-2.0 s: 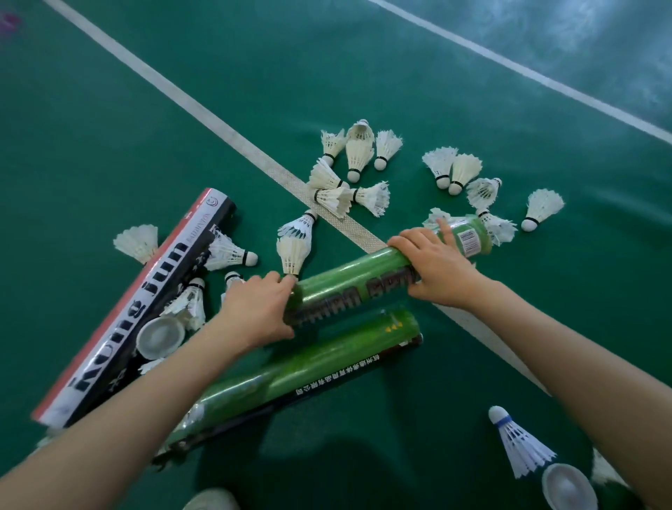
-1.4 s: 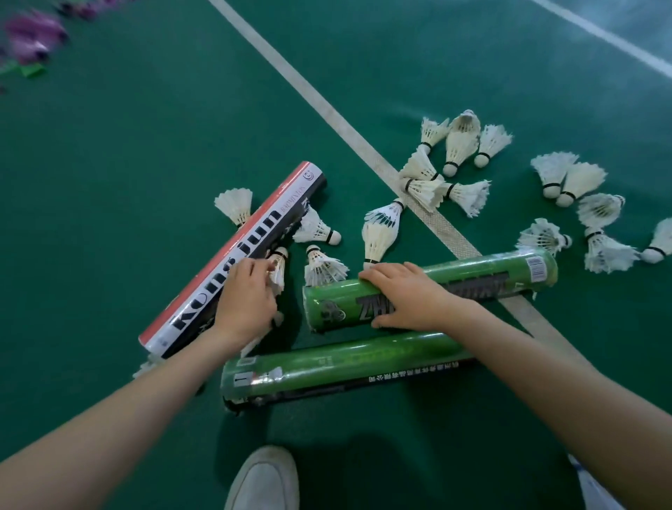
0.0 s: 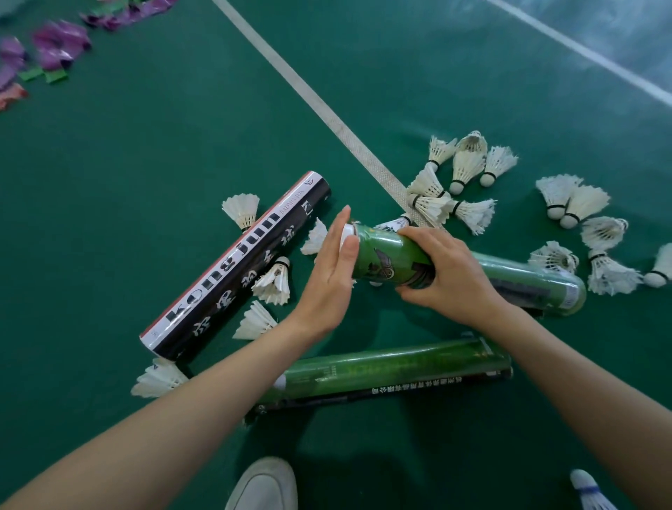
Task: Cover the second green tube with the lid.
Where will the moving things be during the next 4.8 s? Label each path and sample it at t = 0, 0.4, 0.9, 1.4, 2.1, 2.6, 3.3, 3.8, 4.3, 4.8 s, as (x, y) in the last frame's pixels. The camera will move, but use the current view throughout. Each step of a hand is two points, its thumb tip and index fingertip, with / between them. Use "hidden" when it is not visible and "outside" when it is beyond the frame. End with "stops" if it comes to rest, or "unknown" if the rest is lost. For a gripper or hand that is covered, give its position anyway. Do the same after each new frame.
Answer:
green ZHIBO SPORT tube: (462, 273) (461, 277) (458, 274) (460, 272) (456, 271) (460, 273) (463, 282) (478, 270) (475, 348) (480, 457)
white plastic tube lid: (348, 238) (340, 250) (340, 262) (338, 253) (336, 242) (341, 249) (346, 258) (329, 234) (328, 349) outside
green tube with black stripe: (378, 376) (378, 376) (378, 376) (378, 376) (378, 376) (378, 376) (378, 376) (378, 376) (378, 376) (364, 375)
left hand: (355, 234)/(350, 204) (338, 242)/(352, 224) (363, 260)/(352, 238) (359, 250)/(344, 224) (351, 244)/(337, 227) (350, 252)/(333, 224) (364, 258)/(348, 248) (355, 244)/(334, 225) (455, 366)/(433, 310) (427, 395)/(429, 338)
right hand: (397, 289)/(397, 231) (389, 294)/(387, 238) (388, 299)/(382, 244) (386, 292)/(382, 237) (379, 285)/(379, 231) (380, 286)/(381, 233) (430, 301)/(428, 235) (428, 286)/(436, 227) (459, 377)/(450, 315) (479, 470)/(444, 413)

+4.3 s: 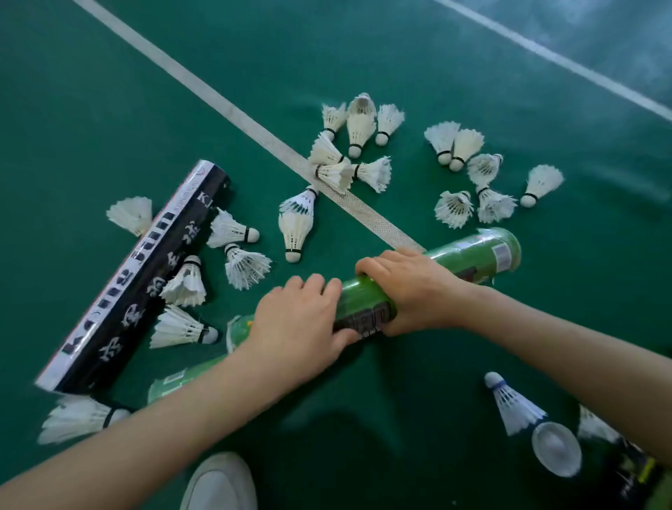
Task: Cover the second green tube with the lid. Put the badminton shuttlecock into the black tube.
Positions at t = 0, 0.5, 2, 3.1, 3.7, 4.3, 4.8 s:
green ZHIBO SPORT tube: (373, 295) (392, 380) (364, 350) stops
white plastic tube lid: (230, 334) (298, 493) hidden hidden hidden hidden hidden
green tube with black stripe: (189, 381) (288, 347) (303, 334) stops
black tube with yellow stripe: (633, 475) (633, 475) (664, 471) (441, 216) (430, 293) (387, 289) (385, 245)
white shuttlecock with blue band: (512, 404) (512, 404) (512, 404) (512, 404) (518, 409) (542, 272) (489, 235)
left hand: (361, 316)/(336, 271) (353, 350)/(347, 298) (571, 407)/(569, 385) (440, 250)/(442, 185) (421, 313)/(439, 251) (391, 284)/(393, 218) (379, 274)/(389, 207)
right hand: (374, 326)/(358, 271) (410, 400)/(374, 361) (620, 387)/outside (516, 188)/(504, 203) (489, 386)/(512, 374) (531, 239)/(523, 265) (484, 186)/(473, 205)

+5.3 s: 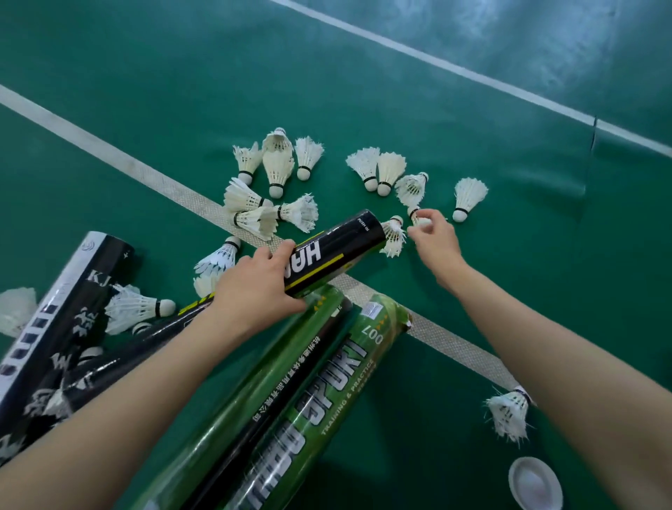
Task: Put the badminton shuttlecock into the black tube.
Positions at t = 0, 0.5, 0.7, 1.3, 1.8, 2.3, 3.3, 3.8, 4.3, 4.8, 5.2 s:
black tube with yellow stripe: (226, 310) (209, 325) (208, 323) (189, 333) (173, 328) (205, 331) (300, 273) (278, 287) (256, 316) (177, 329) (132, 360)
white feather shuttlecock: (393, 236) (395, 222) (383, 224) (325, 219) hidden hidden hidden hidden hidden hidden hidden
white feather shuttlecock: (299, 212) (299, 212) (299, 212) (299, 212) (301, 212) (362, 215) hidden hidden hidden hidden hidden
white feather shuttlecock: (468, 198) (468, 198) (468, 198) (468, 198) (468, 198) (468, 198) (468, 198) (470, 210) (401, 197) hidden hidden
white feather shuttlecock: (257, 221) (257, 221) (257, 221) (257, 221) (257, 221) (257, 221) (257, 221) (257, 221) (257, 221) (257, 221) (255, 234)
left hand: (309, 295)/(294, 235) (293, 307)/(278, 247) (292, 306)/(276, 245) (268, 303)/(246, 250) (224, 312)/(197, 265) (289, 309)/(267, 247) (375, 263)/(361, 220) (355, 269)/(340, 219) (343, 292)/(310, 225) (251, 298)/(216, 248) (190, 300)/(147, 263)
right hand: (409, 224)/(412, 213) (412, 213)/(404, 214) (395, 217)/(387, 214) (341, 190)/(322, 198) (300, 203)/(297, 207) (368, 200)/(357, 187) (454, 206)/(479, 173) (467, 210)/(474, 198) (405, 185)/(391, 180) (308, 172)/(282, 190) (248, 212)/(243, 225)

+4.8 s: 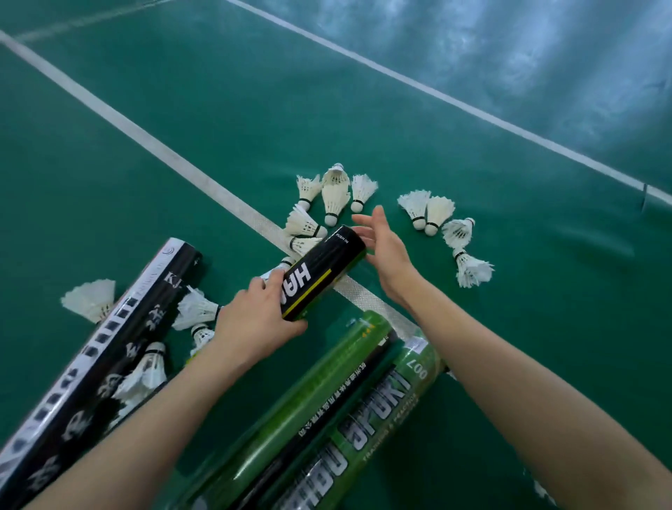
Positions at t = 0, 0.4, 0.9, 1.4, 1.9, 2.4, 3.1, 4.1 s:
black tube with yellow stripe: (242, 336) (196, 359) (232, 361) (259, 374) (183, 379) (182, 382) (249, 352) (197, 353)
white feather shuttlecock: (304, 246) (309, 257) (369, 241) hidden hidden hidden hidden hidden
white feather shuttlecock: (269, 306) (269, 306) (269, 306) (269, 306) (269, 306) (277, 317) (370, 245) hidden
white shuttlecock with dark-marked feathers: (277, 270) (277, 270) (277, 270) (277, 270) (277, 270) (277, 270) (277, 270) (329, 262)
left hand: (310, 317)/(283, 266) (254, 312)/(219, 272) (294, 345)/(269, 288) (328, 343)/(303, 284) (248, 318)/(208, 273) (240, 323)/(201, 280) (309, 337)/(291, 280) (249, 330)/(223, 282)
right hand: (375, 209)/(346, 221) (310, 237)/(301, 248) (368, 227)/(375, 217) (380, 229)/(372, 226) (291, 287)/(290, 275) (271, 295)/(282, 300) (364, 217)/(345, 228) (335, 247)/(344, 246)

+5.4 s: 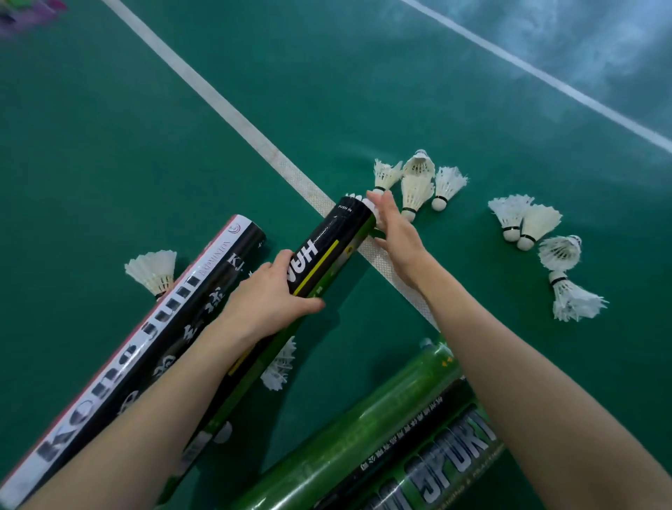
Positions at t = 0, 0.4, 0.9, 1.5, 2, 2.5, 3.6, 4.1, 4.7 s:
black tube with yellow stripe: (262, 339) (263, 327) (328, 334) (391, 321) (342, 298) (351, 313) (361, 339) (358, 328) (344, 306)
white feather shuttlecock: hidden (384, 219) (487, 234) hidden hidden hidden hidden hidden hidden
white feather shuttlecock: (538, 225) (538, 225) (538, 225) (538, 225) (538, 225) (525, 226) (545, 251) hidden hidden
white feather shuttlecock: (510, 215) (510, 215) (510, 215) (510, 215) (510, 215) (510, 215) (510, 215) (510, 215) (484, 206)
left hand: (325, 300)/(295, 249) (319, 298)/(289, 254) (387, 328)/(368, 260) (454, 325)/(433, 262) (430, 294)/(414, 245) (439, 311)/(423, 257) (451, 348)/(440, 271) (448, 329)/(430, 256) (415, 299)/(394, 242)
right hand: (383, 194)/(362, 196) (397, 233)/(385, 225) (501, 222)/(499, 228) (542, 237)/(498, 239) (524, 240)/(550, 202) (522, 249)/(537, 203) (558, 241)/(556, 225) (556, 227)/(503, 225) (480, 239)/(475, 200)

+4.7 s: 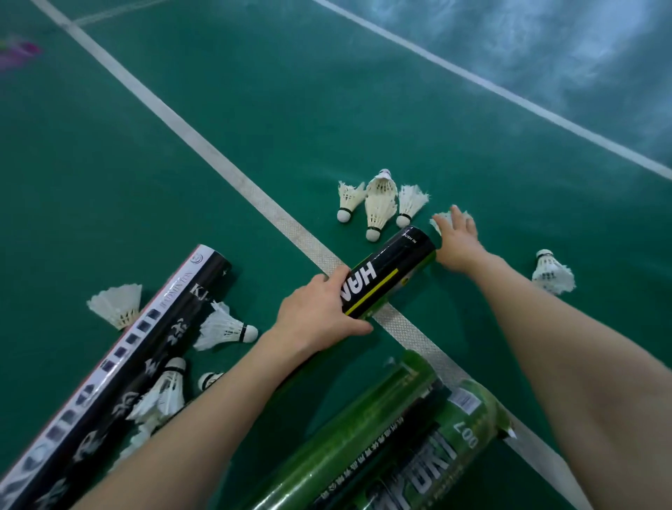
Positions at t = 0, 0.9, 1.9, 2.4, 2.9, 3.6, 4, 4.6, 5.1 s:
black tube with yellow stripe: (304, 331) (292, 375) (262, 336) (260, 330) (298, 363) (309, 383) (298, 352) (277, 331) (291, 330)
white feather shuttlecock: (445, 222) (483, 280) (353, 227) (330, 218) hidden hidden hidden hidden hidden
white feather shuttlecock: (379, 215) (379, 215) (379, 215) (381, 229) (463, 242) hidden hidden hidden hidden
white feather shuttlecock: (410, 204) (410, 204) (410, 204) (410, 204) (410, 204) (410, 204) (410, 204) (402, 200) (424, 217)
left hand: (373, 320)/(352, 264) (372, 378)/(352, 303) (320, 315)/(298, 275) (315, 313)/(288, 271) (388, 352)/(367, 277) (414, 378)/(392, 297) (367, 334)/(343, 280) (332, 314)/(309, 268) (341, 310)/(319, 260)
right hand: (443, 254)/(436, 216) (480, 258)/(488, 277) (375, 211)/(373, 207) (381, 235)/(384, 211) (474, 224)/(463, 216) (506, 250)/(454, 262) (447, 226)/(427, 230) (386, 221)/(408, 179) (419, 208)/(432, 202)

